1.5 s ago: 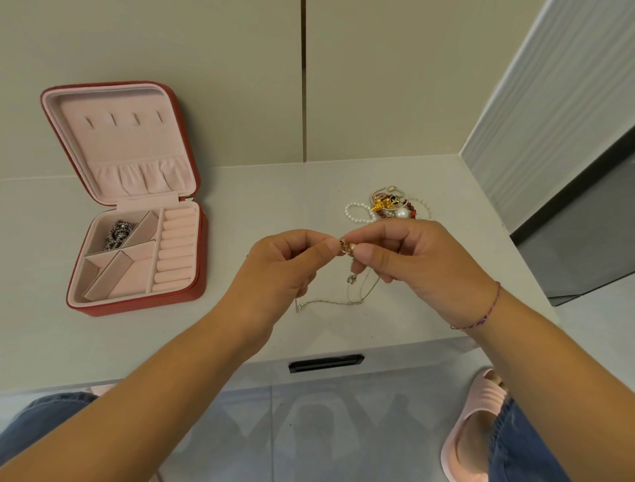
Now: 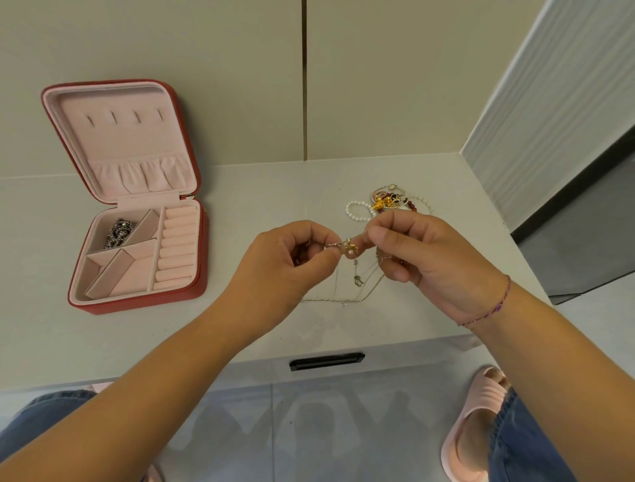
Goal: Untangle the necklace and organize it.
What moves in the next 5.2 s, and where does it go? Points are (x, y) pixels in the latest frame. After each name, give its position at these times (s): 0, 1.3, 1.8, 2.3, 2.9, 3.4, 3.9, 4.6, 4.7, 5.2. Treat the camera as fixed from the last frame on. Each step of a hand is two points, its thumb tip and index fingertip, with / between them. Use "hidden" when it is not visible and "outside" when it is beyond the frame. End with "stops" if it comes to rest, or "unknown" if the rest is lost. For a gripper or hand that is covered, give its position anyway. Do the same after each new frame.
left hand: (338, 248)/(344, 253) (326, 243)/(338, 250) (328, 234)/(340, 246) (326, 248)/(340, 262) (342, 245)/(344, 252) (349, 243)/(355, 232) (354, 243)/(358, 232) (336, 237)/(341, 248) (334, 239)/(341, 248) (343, 245)/(349, 246)
right hand: (365, 232)/(358, 242) (368, 239)/(361, 230) (368, 228)/(352, 235) (378, 221)/(358, 234) (361, 250)/(349, 247) (365, 237)/(350, 249) (363, 243)/(346, 250) (366, 235)/(349, 249) (361, 242)/(348, 248) (359, 253)/(354, 247)

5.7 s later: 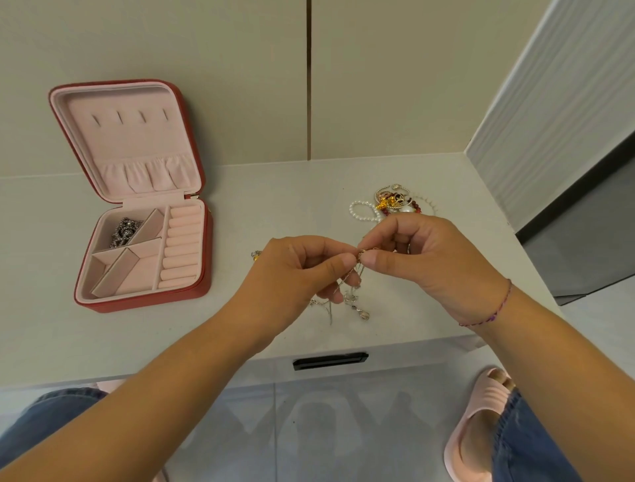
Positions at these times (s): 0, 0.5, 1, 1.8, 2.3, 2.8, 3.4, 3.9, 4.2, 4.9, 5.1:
tangled silver necklace chains with pendants: (353, 286) (354, 284) (357, 275) (362, 275) (385, 273) (395, 257) (371, 266) (373, 265) (369, 273) (373, 273) (375, 273)
left hand: (350, 258)/(362, 257) (351, 261)/(358, 260) (339, 241)/(346, 264) (358, 257)/(366, 257) (318, 246)/(324, 285) (322, 267)/(339, 263) (338, 296)/(355, 278) (358, 288)/(361, 260) (338, 255)/(356, 271) (356, 277)/(348, 325) (373, 310)/(343, 325)
right hand: (359, 258)/(360, 252) (359, 258)/(360, 250) (373, 246)/(372, 242) (382, 240)/(374, 235) (433, 198)/(427, 198) (429, 199)/(424, 199) (397, 227)/(378, 219) (398, 234)/(385, 231) (394, 239)/(381, 234) (389, 232)/(380, 226) (392, 235)/(376, 230)

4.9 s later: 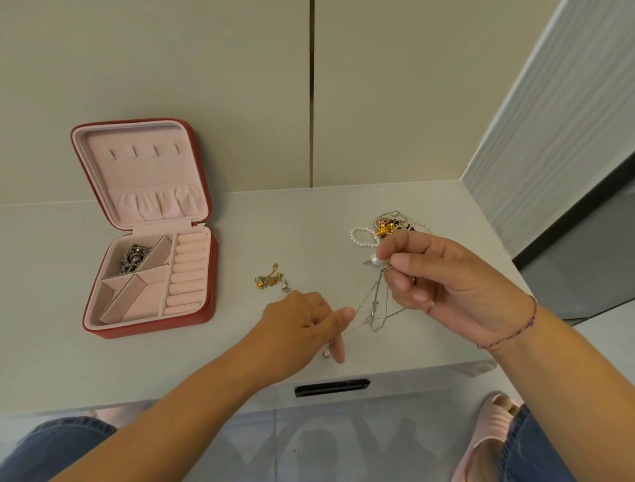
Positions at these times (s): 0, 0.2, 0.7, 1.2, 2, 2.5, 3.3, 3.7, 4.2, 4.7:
tangled silver necklace chains with pendants: (373, 302) (375, 304) (368, 311) (368, 305) (379, 289) (372, 288) (361, 303) (359, 307) (358, 310) (350, 304)
left hand: (356, 306)/(350, 352) (373, 338)/(344, 353) (377, 314)/(368, 311) (366, 309)/(364, 303) (308, 273)/(316, 273) (298, 258)/(309, 258) (308, 293)/(306, 308) (354, 298)/(358, 280) (345, 285)/(350, 289) (336, 272)/(341, 273)
right hand: (388, 264)/(379, 258) (390, 268)/(375, 263) (374, 285)/(362, 280) (386, 274)/(369, 271) (457, 235)/(437, 227) (439, 247)/(430, 239) (406, 268)/(398, 257) (369, 292)/(361, 279) (364, 299)/(356, 278) (368, 281)/(358, 269)

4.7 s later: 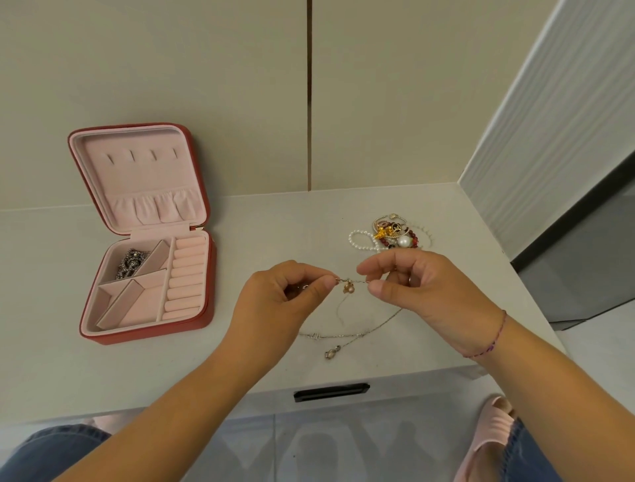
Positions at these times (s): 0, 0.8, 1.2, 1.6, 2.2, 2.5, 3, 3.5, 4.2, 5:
left hand: (335, 276)/(340, 277) (344, 277)/(352, 278) (325, 266)/(337, 280) (323, 263)/(334, 279) (323, 262)/(339, 284) (336, 268)/(346, 295) (312, 262)/(337, 275) (349, 291)/(350, 294) (343, 281)/(347, 275) (354, 295)/(351, 298)
right hand: (367, 285)/(357, 273) (363, 297)/(354, 313) (358, 306)/(340, 293) (350, 314)/(344, 313) (374, 294)/(368, 305) (386, 267)/(380, 282) (378, 273)/(375, 271) (366, 288)/(360, 276) (352, 304)/(356, 301) (364, 297)/(360, 289)

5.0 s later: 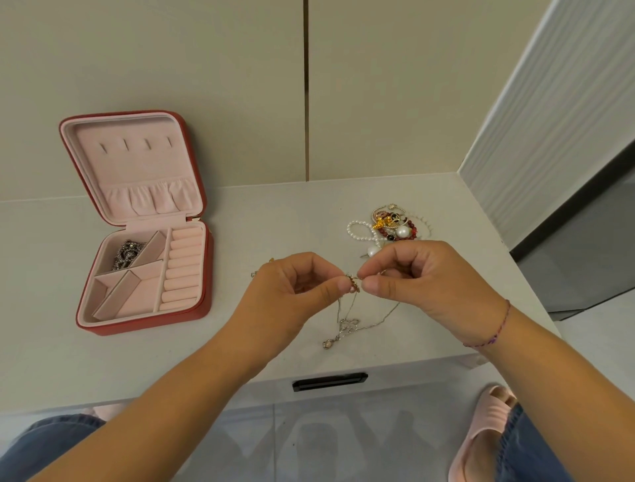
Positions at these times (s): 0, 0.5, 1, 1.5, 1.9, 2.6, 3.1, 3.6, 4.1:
left hand: (352, 284)/(349, 287) (352, 283)/(352, 283) (356, 282)/(360, 278) (344, 269)/(350, 283) (342, 269)/(351, 284) (346, 269)/(353, 263) (346, 274)/(358, 282) (349, 275)/(359, 283) (349, 271)/(355, 265)
right hand: (361, 286)/(357, 278) (360, 276)/(358, 280) (363, 268)/(361, 281) (347, 305)/(359, 270) (353, 277)/(348, 277) (373, 258)/(356, 259) (381, 246)/(365, 253) (379, 257)/(373, 250) (371, 266)/(368, 259)

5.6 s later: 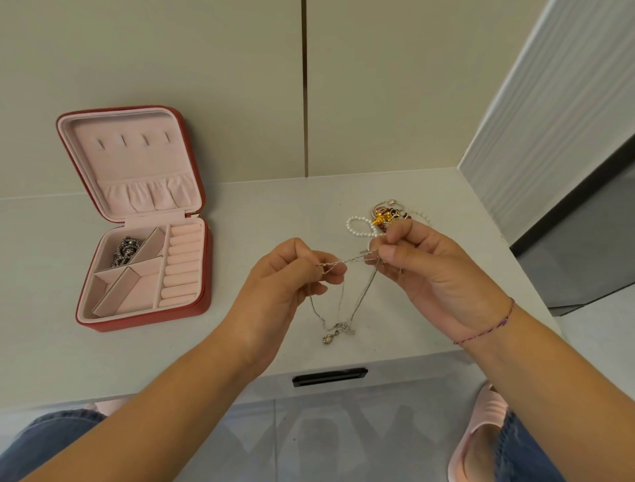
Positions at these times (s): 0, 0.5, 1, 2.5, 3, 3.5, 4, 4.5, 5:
left hand: (320, 273)/(322, 278) (324, 253)/(323, 253) (334, 260)/(331, 259) (325, 252)/(324, 253) (353, 267)/(355, 253) (340, 254)/(348, 255) (340, 247)/(348, 248) (338, 246)/(344, 249) (330, 251)/(343, 251)
right hand: (373, 258)/(388, 239) (375, 271)/(353, 253) (346, 287)/(351, 267) (349, 264)/(347, 264) (366, 259)/(356, 253) (359, 274)/(343, 273) (348, 273)/(342, 257) (360, 255)/(350, 266) (360, 258)/(355, 255)

